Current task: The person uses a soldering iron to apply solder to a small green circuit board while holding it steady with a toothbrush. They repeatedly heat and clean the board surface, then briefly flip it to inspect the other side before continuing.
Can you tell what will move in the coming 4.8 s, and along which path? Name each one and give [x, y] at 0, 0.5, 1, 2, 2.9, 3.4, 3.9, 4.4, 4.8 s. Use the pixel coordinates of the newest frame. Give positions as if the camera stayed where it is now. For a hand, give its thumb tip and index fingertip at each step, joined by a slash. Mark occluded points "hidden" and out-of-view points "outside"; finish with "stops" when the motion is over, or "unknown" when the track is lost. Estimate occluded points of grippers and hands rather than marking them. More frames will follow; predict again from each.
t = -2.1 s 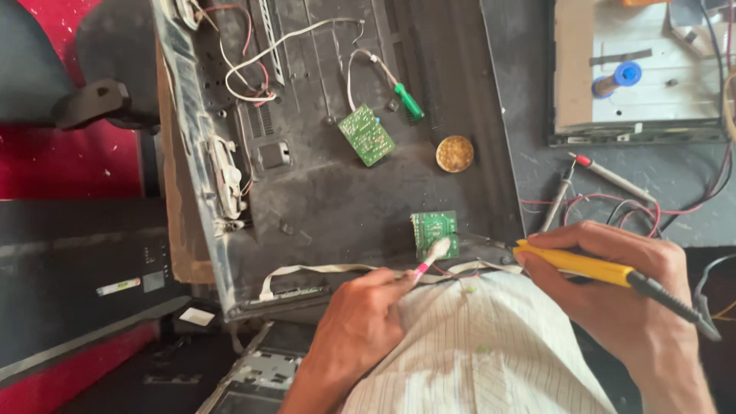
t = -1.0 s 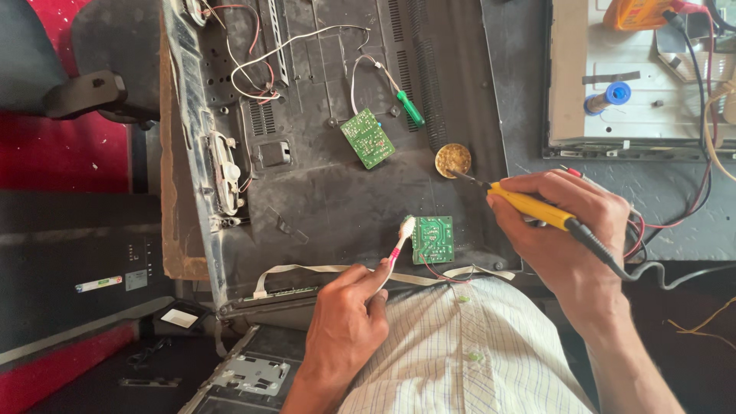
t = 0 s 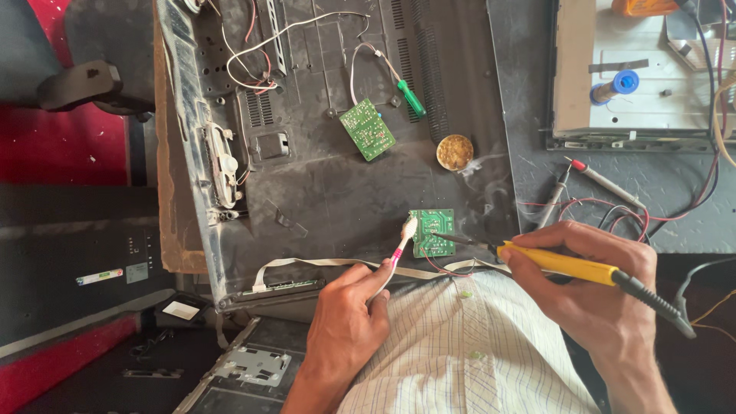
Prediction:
pink and white toothbrush: [396, 258] [397, 259] [398, 258] [397, 259] [410, 257] [417, 278] [407, 264] [408, 265] [410, 255]
left hand: [385, 293]/[392, 259] [386, 296]/[394, 259] [386, 295]/[395, 258] [385, 296]/[394, 260] [394, 287]/[408, 257] [387, 307]/[412, 278] [384, 301]/[404, 266] [386, 301]/[404, 267] [392, 286]/[409, 256]

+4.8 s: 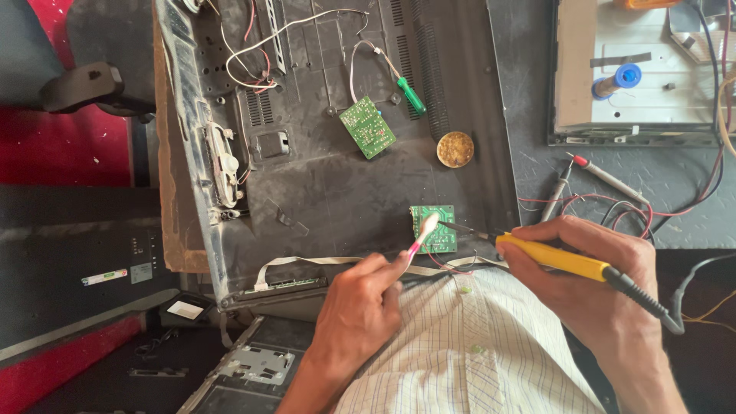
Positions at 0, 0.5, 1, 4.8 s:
yellow soldering iron: [559, 259] [576, 264] [559, 260] hidden
pink and white toothbrush: [411, 253] [408, 259] [402, 259] [351, 233]
left hand: [393, 284]/[410, 254] [383, 292]/[404, 261] [380, 293]/[399, 260] [429, 257]/[417, 206]
right hand: [508, 248]/[520, 231] [519, 247]/[532, 232] [507, 246]/[518, 232] [733, 101]/outside

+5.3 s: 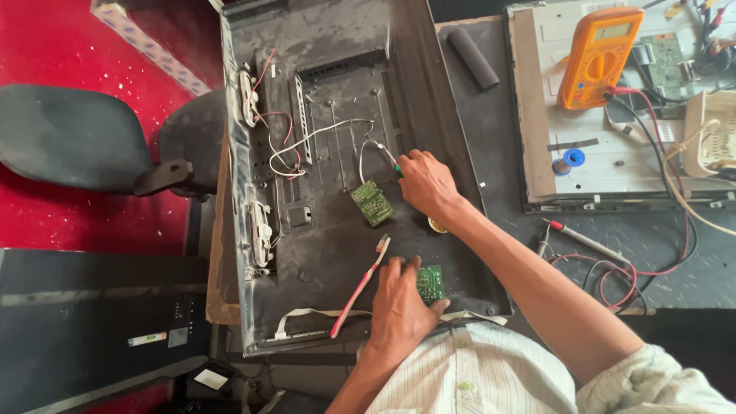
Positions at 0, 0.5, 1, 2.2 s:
small green circuit board with red and black leads: [428, 284] [415, 275] [398, 252] [397, 250]
green-handled screwdriver: [398, 168] [423, 164] [487, 273] [455, 332]
left hand: [447, 306]/[414, 258] [433, 290]/[406, 245] [363, 260]/[403, 208] [419, 280]/[362, 217]
right hand: [392, 175]/[393, 160] [422, 174]/[416, 146] [504, 286]/[484, 255] [452, 334]/[453, 307]

